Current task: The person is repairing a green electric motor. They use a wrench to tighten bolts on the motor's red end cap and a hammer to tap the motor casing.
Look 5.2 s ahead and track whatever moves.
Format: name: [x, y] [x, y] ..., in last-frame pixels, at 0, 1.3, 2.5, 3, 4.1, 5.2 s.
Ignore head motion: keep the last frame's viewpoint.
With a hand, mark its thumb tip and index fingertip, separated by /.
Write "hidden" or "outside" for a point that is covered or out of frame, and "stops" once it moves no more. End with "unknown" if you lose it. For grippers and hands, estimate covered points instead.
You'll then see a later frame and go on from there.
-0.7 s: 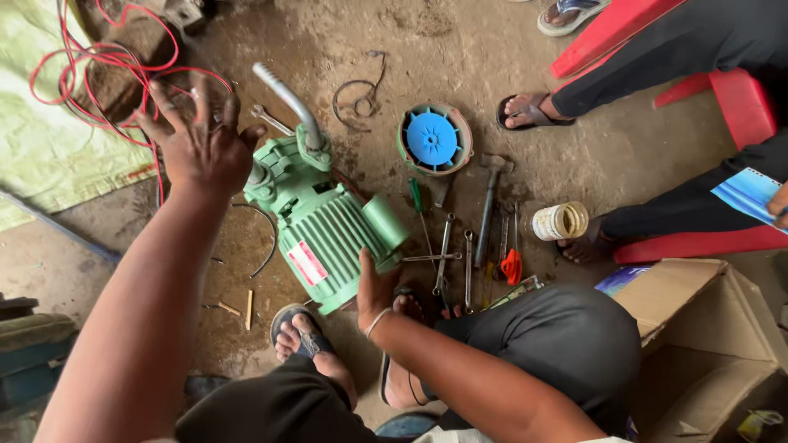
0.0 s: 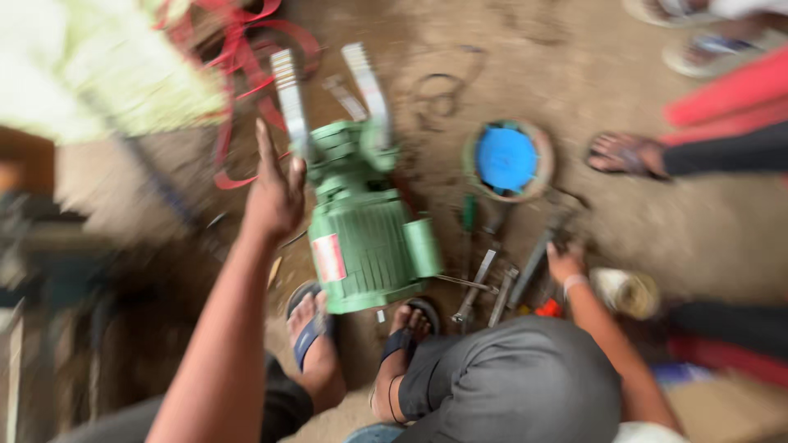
green electric pump motor: [359, 228] [368, 212] stops
metal hammer: [545, 244] [659, 218] [412, 244] [418, 245] [438, 198] [442, 181]
left hand: [294, 160]/[245, 112] [323, 247]/[310, 252] [318, 270]/[343, 275] [319, 270]/[342, 274] stops
right hand: [538, 225]/[550, 231] [600, 241]/[596, 246] [444, 254]/[450, 227] [446, 257]/[453, 229] [458, 222]/[467, 188] [452, 220]/[456, 187]

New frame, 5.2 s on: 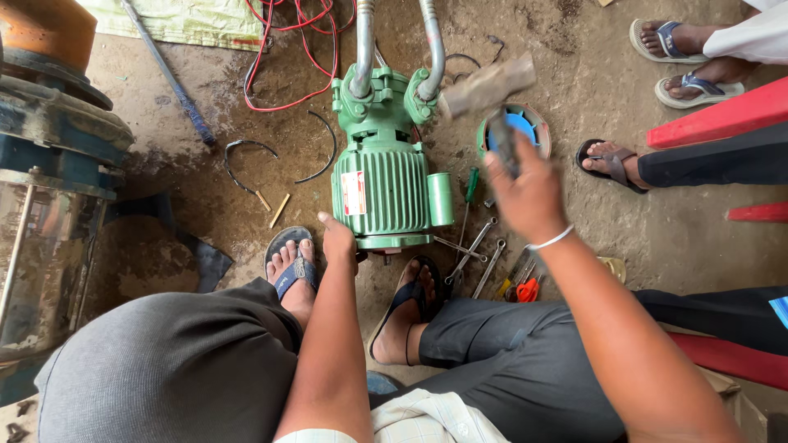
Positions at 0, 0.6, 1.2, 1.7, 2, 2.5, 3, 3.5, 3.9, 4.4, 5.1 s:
metal hammer: [499, 117] [441, 197] [437, 211] [435, 208] [454, 171] [430, 220] [524, 201] [494, 235] [486, 251] stops
green motor end cap: [388, 241] [387, 243] [388, 244] [386, 243] [388, 245] [390, 242] [391, 245] [386, 244] [383, 250] [379, 247] [378, 254]
right hand: [482, 171]/[488, 143] [450, 213]/[452, 177] [459, 234]/[450, 203] [458, 232]/[450, 199] [459, 212]/[457, 178] [453, 228]/[447, 198] [548, 232]/[547, 203] [485, 252]/[496, 242] [562, 195]/[556, 186] [443, 223]/[418, 229] [426, 225]/[408, 228]

